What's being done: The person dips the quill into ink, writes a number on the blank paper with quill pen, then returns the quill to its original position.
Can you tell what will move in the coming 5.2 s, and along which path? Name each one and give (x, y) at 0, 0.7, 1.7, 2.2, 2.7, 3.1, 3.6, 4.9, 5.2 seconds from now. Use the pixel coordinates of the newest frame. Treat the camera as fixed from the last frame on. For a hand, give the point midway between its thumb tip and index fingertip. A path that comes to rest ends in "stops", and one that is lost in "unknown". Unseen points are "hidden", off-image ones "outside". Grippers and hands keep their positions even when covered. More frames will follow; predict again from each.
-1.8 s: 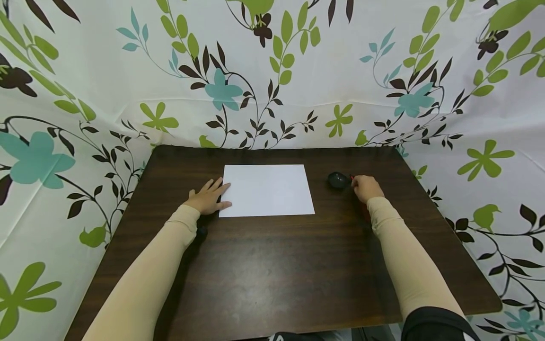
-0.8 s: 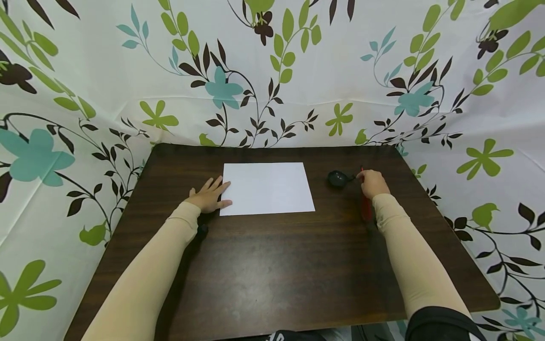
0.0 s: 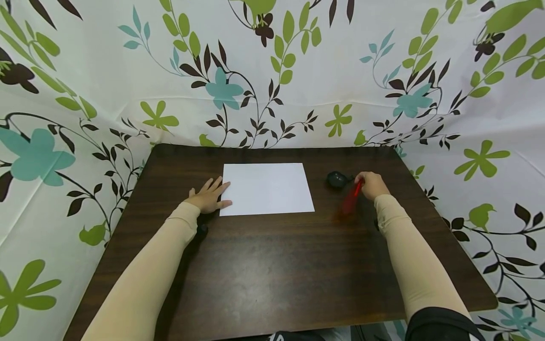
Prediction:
red feather quill pen: (352, 197) (360, 181) (366, 161) (367, 161) (370, 162) (370, 162) (370, 162) (365, 154) (361, 155)
right hand: (362, 186) (360, 183) (359, 178) (359, 175) (359, 175) (358, 175) (357, 175) (350, 167) (347, 168)

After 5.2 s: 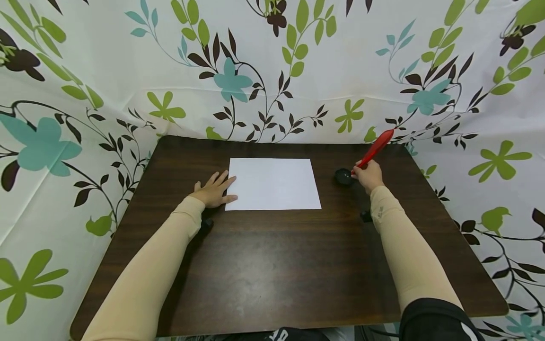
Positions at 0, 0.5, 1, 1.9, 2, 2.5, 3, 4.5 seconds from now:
red feather quill pen: (372, 152) (367, 154) (365, 156) (363, 144) (361, 143) (353, 141) (349, 140) (317, 138)
right hand: (357, 166) (352, 167) (352, 169) (347, 157) (345, 157) (337, 155) (333, 155) (304, 155)

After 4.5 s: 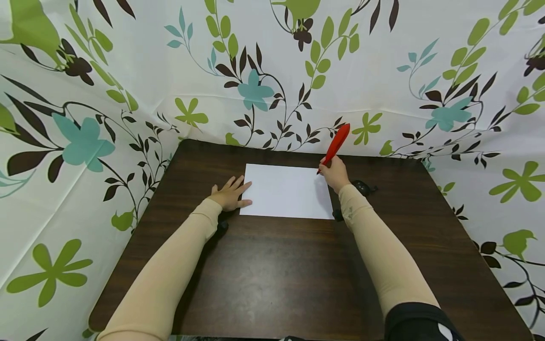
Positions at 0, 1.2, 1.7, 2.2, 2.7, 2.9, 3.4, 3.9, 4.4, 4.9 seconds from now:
red feather quill pen: (334, 148) (325, 150) (323, 150) (320, 151) (315, 149) (313, 149) (310, 148) (309, 147) (305, 148) (303, 147)
right hand: (320, 164) (313, 166) (311, 166) (308, 167) (302, 166) (301, 166) (298, 164) (296, 165) (293, 164) (290, 164)

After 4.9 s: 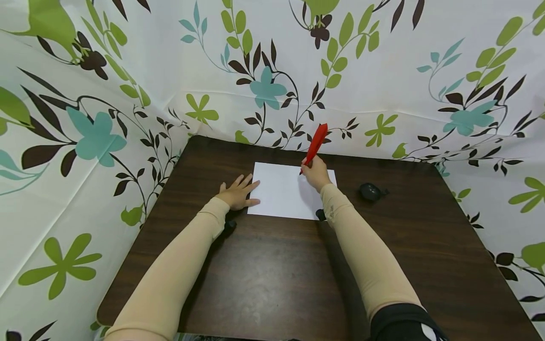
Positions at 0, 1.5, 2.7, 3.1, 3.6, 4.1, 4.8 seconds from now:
red feather quill pen: (314, 148) (314, 156) (309, 157) stops

